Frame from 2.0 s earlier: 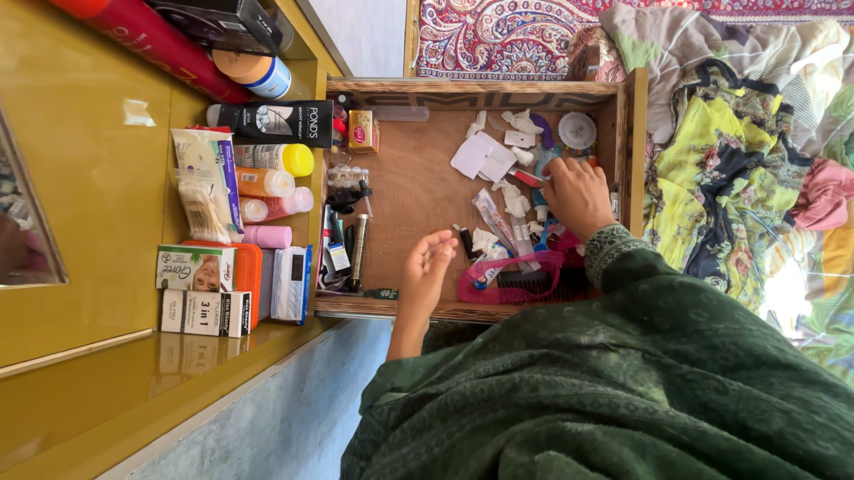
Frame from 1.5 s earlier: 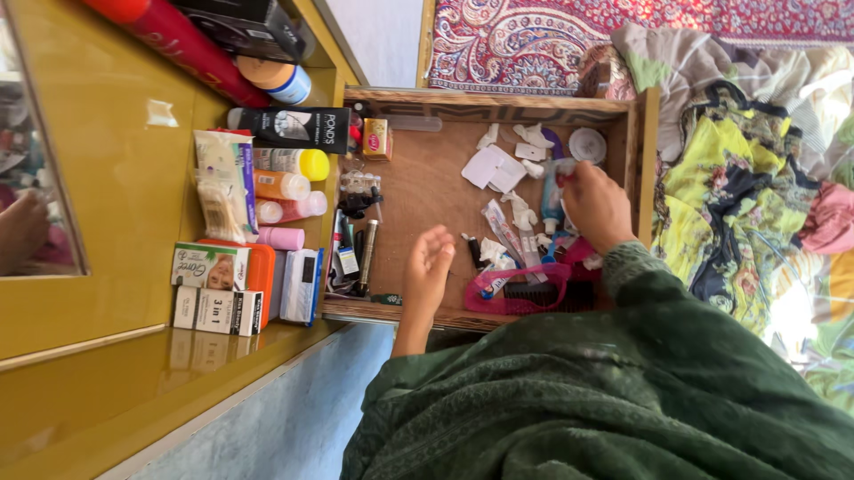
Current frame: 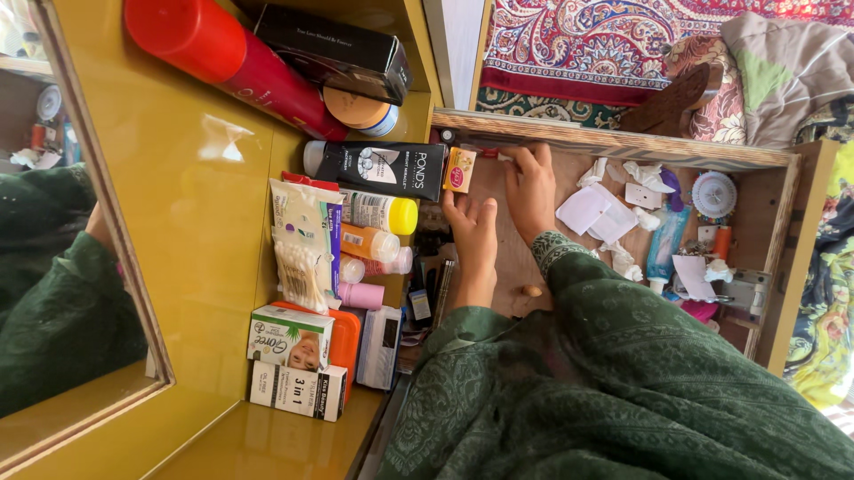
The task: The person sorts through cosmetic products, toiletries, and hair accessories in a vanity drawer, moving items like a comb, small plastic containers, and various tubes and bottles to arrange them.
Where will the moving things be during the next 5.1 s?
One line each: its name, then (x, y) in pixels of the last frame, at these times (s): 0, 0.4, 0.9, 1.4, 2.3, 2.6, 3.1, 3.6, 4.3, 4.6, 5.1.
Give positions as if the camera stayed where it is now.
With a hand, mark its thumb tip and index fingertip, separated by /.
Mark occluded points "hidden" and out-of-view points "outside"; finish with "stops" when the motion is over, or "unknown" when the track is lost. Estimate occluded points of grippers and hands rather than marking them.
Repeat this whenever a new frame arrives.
blue and red Colgate toothpaste tube: (664, 243) (664, 243) (664, 243) (664, 243) (664, 234) (662, 220) (647, 235) (504, 253) (487, 217) stops
left hand: (492, 203)/(451, 189) (492, 203)/(451, 190) (490, 204)/(449, 191) (506, 228)/(469, 206) (566, 312)/(553, 285) (559, 314)/(548, 287) (581, 296)/(563, 270) (496, 247)/(493, 235) (477, 210)/(475, 204) stops
right hand: (508, 162)/(506, 151) (507, 167)/(502, 152) (529, 168)/(536, 151) (583, 209)/(583, 191) (643, 268)/(666, 245) (643, 260)/(667, 239) (670, 265)/(690, 245) (551, 213)/(553, 202) (532, 163)/(541, 152) (531, 158)/(539, 151) (504, 178)/(518, 169)

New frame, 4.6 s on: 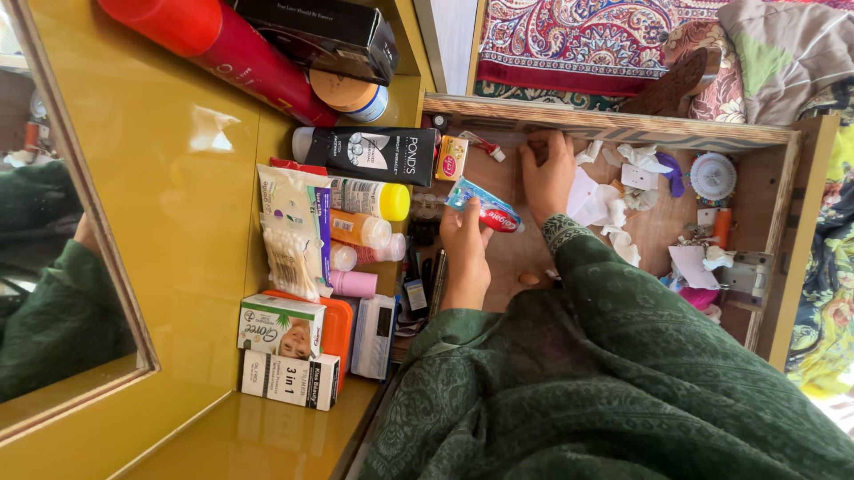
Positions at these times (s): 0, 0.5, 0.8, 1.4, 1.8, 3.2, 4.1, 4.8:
blue and red Colgate toothpaste tube: (484, 207) (481, 210) (480, 212) (481, 210) (491, 193) (487, 149) (501, 153) (503, 160)
left hand: (473, 201)/(471, 192) (469, 205)/(467, 196) (468, 205)/(466, 197) (468, 208)/(463, 198) (483, 199)/(476, 194) (466, 193)/(440, 187) (465, 191)/(438, 185) (467, 209)/(447, 195)
right hand: (525, 146)/(534, 138) (499, 167)/(512, 157) (499, 162)/(510, 153) (498, 158)/(511, 151) (525, 212)/(514, 189) (501, 150)/(501, 142) (527, 166)/(531, 148) (586, 178)/(602, 139)

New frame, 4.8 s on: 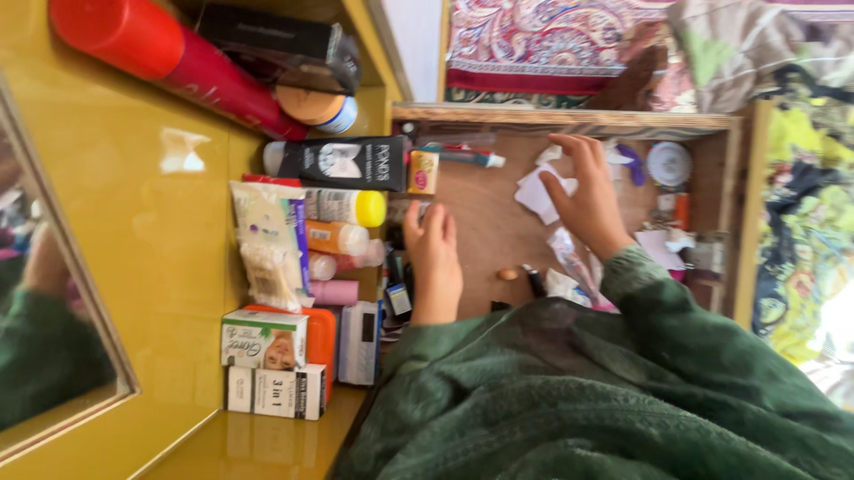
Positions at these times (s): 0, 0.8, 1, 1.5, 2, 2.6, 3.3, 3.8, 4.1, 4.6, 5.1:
pink headband with bow: hidden (624, 337) (621, 337) (609, 322) (691, 270) (644, 212) (605, 220) stops
green and white Goree cream box: (263, 341) (263, 341) (263, 341) (263, 341) (263, 341) (263, 341) (263, 341) (263, 341) (252, 349) (302, 295) (467, 233)
left hand: (437, 211)/(418, 200) (501, 321)/(503, 311) (507, 329)/(510, 321) (505, 347)/(508, 338) (505, 350)/(507, 339) (513, 345)/(515, 333) (473, 366)/(441, 342) (400, 451)/(375, 422) (379, 468)/(359, 434) (389, 445)/(375, 413) (417, 397)/(414, 373)
right hand: (544, 174)/(555, 136) (724, 315)/(716, 294) (709, 322)/(709, 296) (659, 310)/(659, 301) (765, 263)/(772, 258) (743, 251)/(769, 221) (611, 297)/(602, 279) (317, 407)/(278, 378) (287, 379)/(254, 351) (349, 321)/(342, 283) (482, 247)/(483, 220)

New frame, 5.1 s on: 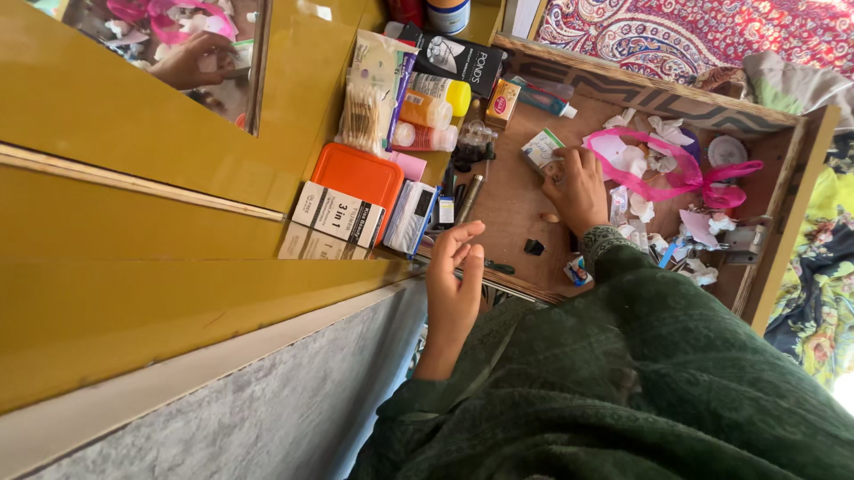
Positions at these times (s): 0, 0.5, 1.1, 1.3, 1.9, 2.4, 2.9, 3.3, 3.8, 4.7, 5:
green and white Goree cream box: (544, 152) (544, 178) (544, 178) (544, 178) (544, 178) (544, 178) (544, 178) (544, 178) (544, 178) hidden hidden
white and black 3 in 1 box: (338, 215) (338, 215) (338, 207) (339, 205) (379, 205) (579, 142) (564, 157) stops
orange square lid: (358, 181) (358, 181) (358, 181) (358, 181) (358, 181) (358, 181) (358, 181) (358, 181) (378, 188) (448, 138) (524, 158)
clear plastic container with jewelry: hidden hidden hidden hidden hidden hidden hidden hidden (386, 203) (436, 174) (505, 189)
left hand: (476, 247)/(478, 228) (490, 266)/(497, 260) (463, 261)/(468, 249) (464, 256)/(469, 244) (462, 253)/(466, 241) (463, 250)/(467, 239) (453, 263)/(454, 251) (465, 272)/(467, 259) (458, 279)/(463, 266) (465, 241)/(446, 219) (463, 229)/(442, 209)
right hand: (548, 179)/(558, 152) (393, 249)/(366, 217) (379, 243)/(353, 231) (378, 245)/(349, 231) (388, 229)/(361, 199) (577, 173)/(597, 143) (561, 183)/(585, 155) (431, 215)/(433, 179) (409, 186)/(415, 191) (515, 140)/(497, 141) (589, 163)/(566, 165)

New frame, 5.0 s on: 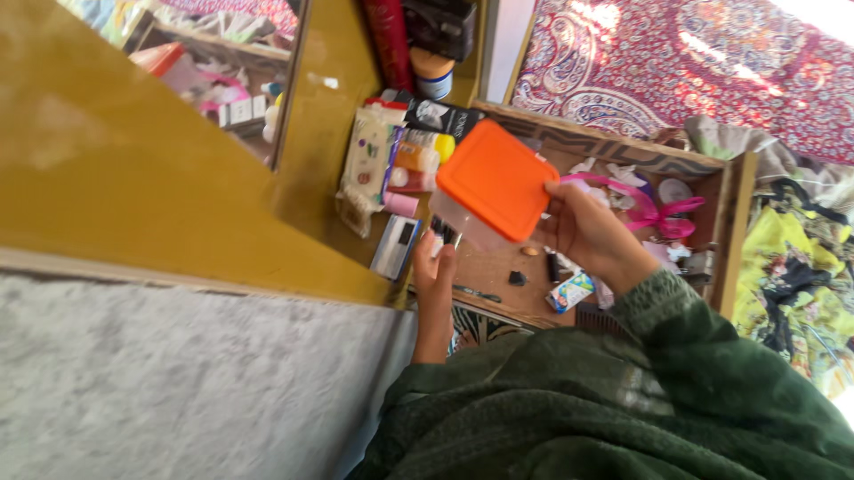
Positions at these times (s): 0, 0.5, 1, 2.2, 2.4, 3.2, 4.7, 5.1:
orange square lid: (496, 180) (592, 239) (590, 296) (611, 185) (601, 173) (612, 186) stops
clear plastic container with jewelry: (482, 208) (522, 264) (518, 311) (465, 309) (450, 318) (442, 324) (534, 260) (535, 260)
left hand: (448, 249)/(429, 233) (486, 240)/(527, 209) (496, 291)/(527, 267) (428, 322)/(464, 278) (407, 336)/(449, 287) (398, 336)/(442, 291) (519, 275)/(514, 250) (535, 267)/(521, 244)
right hand: (552, 183)/(533, 186) (603, 289)/(615, 236) (565, 374)/(567, 314) (667, 191)/(649, 190) (640, 196)/(625, 192) (573, 300)/(563, 286) (575, 277)/(577, 267) (704, 258)/(712, 246)

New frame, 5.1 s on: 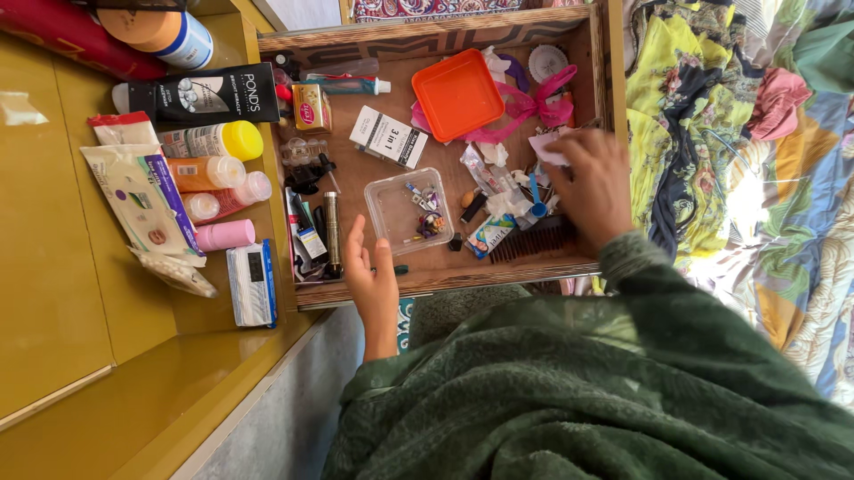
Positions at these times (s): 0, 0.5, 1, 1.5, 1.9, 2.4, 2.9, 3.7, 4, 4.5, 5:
white card with silver earrings: (550, 147) (550, 147) (573, 109) (569, 96) (420, 186) (401, 209) (399, 210) (408, 218) stops
left hand: (381, 243)/(360, 220) (386, 242)/(367, 218) (383, 241)/(368, 217) (400, 233)/(394, 209) (375, 228)/(391, 201) (385, 226)/(385, 212) (400, 203)/(399, 199) (399, 221)/(390, 207) (389, 220)/(393, 205) (372, 230)/(374, 213) (365, 239)/(360, 219)
right hand: (546, 166)/(551, 150) (568, 143)/(571, 142) (611, 110)/(601, 113) (615, 95)/(597, 92) (447, 181)/(432, 182) (419, 218)/(419, 198) (415, 220)/(417, 198) (500, 211)/(489, 189) (555, 204)/(554, 187) (549, 226)/(545, 214) (512, 178)/(516, 164)

